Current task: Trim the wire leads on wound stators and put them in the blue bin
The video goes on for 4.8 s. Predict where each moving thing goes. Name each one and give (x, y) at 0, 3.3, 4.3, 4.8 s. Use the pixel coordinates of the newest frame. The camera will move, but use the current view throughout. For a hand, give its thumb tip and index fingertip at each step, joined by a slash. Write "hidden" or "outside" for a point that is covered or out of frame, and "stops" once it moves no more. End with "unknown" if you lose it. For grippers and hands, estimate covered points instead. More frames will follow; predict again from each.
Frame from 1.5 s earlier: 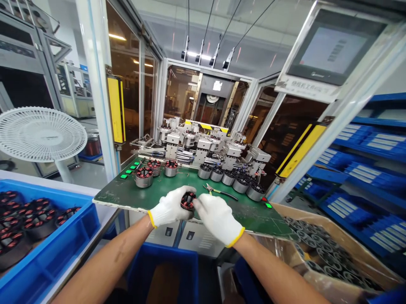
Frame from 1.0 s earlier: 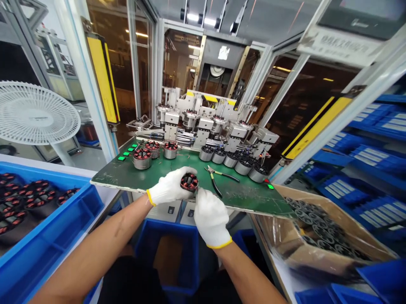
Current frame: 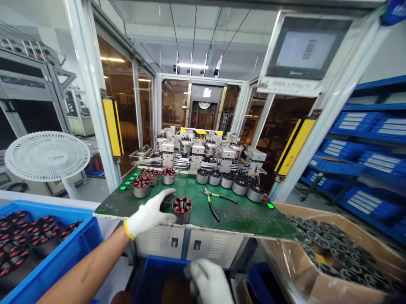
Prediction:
copper-wound stator: (182, 209) (156, 284) (156, 297) outside
green-handled wire cutters: (214, 200) (209, 196) (196, 282) (188, 296)
left hand: (174, 217)/(175, 191) (159, 283)/(170, 272) outside/(164, 301) outside/(165, 300)
right hand: (192, 260)/(188, 274) (207, 201)/(217, 190) (222, 291)/(195, 264) outside/(186, 278)

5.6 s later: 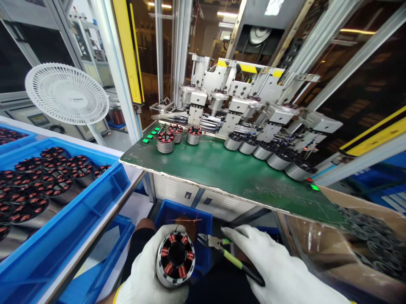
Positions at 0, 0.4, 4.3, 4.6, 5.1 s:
green-handled wire cutters: (230, 253) (220, 253) (237, 160) (238, 162) (264, 169)
copper-wound stator: (165, 142) (165, 142) (165, 142) (165, 142) (187, 156)
left hand: (172, 280)/(171, 231) (174, 282)/(180, 235) (82, 181)/(87, 164) (148, 148)/(147, 131) (193, 164)/(186, 159)
right hand: (261, 276)/(227, 231) (251, 270)/(218, 234) (237, 165)/(241, 157) (239, 167)/(244, 157) (252, 148)/(248, 145)

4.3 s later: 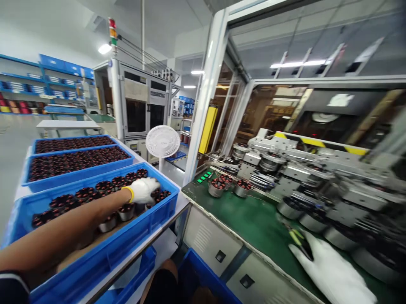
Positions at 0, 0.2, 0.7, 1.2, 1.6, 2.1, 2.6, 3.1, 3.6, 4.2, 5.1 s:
green-handled wire cutters: (296, 236) (299, 240) (353, 276) stops
copper-wound stator: (216, 187) (216, 187) (235, 208) (246, 220) (247, 218) (267, 220) (263, 216) (261, 222) (258, 226) (254, 226) (251, 227)
left hand: (157, 199)/(161, 188) (206, 191)/(207, 178) (242, 220)/(234, 212) (255, 232)/(251, 226) (255, 229)/(251, 222) (274, 226)/(272, 223) (270, 224)/(270, 220) (269, 226)/(272, 225) (267, 235)/(270, 223) (268, 216)/(274, 209) (258, 218)/(248, 211)
right hand: (297, 243)/(303, 235) (299, 246)/(307, 237) (317, 228)/(311, 222) (301, 233)/(296, 233) (273, 237)/(267, 237) (295, 231)/(293, 230) (272, 213)/(271, 214) (285, 219)/(283, 227) (319, 226)/(308, 232) (274, 222)/(270, 219) (276, 234)/(269, 222)

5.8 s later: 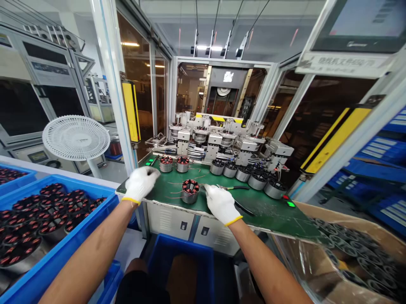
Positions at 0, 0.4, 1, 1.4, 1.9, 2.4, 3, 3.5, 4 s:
left hand: (158, 170)/(156, 172) (187, 201)/(201, 186) (192, 196)/(200, 186) (195, 201)/(199, 188) (197, 199)/(199, 189) (202, 194)/(197, 188) (199, 197)/(201, 188) (185, 218)/(197, 215) (203, 179)/(209, 179)
right hand: (208, 192)/(205, 187) (211, 194)/(209, 192) (195, 210)/(188, 201) (200, 199)/(195, 199) (204, 199)/(202, 206) (185, 212)/(189, 211) (215, 204)/(214, 204) (214, 194)/(210, 192) (204, 212)/(202, 210)

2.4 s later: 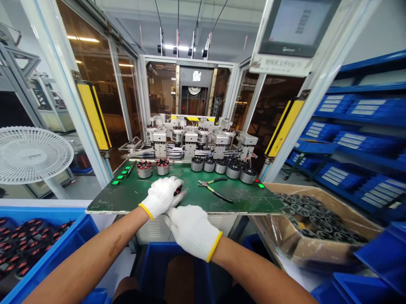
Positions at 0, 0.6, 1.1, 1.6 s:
left hand: (184, 192)/(179, 187) (181, 195)/(183, 186) (168, 220)/(181, 214) (182, 177)/(188, 177)
right hand: (168, 213)/(172, 212) (197, 199)/(196, 200) (196, 190)/(191, 189) (188, 209)/(186, 207)

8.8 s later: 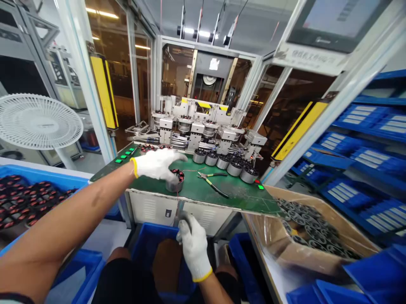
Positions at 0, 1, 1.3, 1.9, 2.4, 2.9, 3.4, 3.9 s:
left hand: (180, 182)/(184, 162) (166, 189)/(180, 176) (166, 189)/(179, 177) unknown
right hand: (184, 219)/(179, 216) (183, 187)/(182, 185) (199, 186)/(200, 188) (169, 168)/(170, 161) (187, 191)/(185, 182) (181, 196)/(178, 195) (199, 175)/(196, 174) (192, 186)/(190, 184)

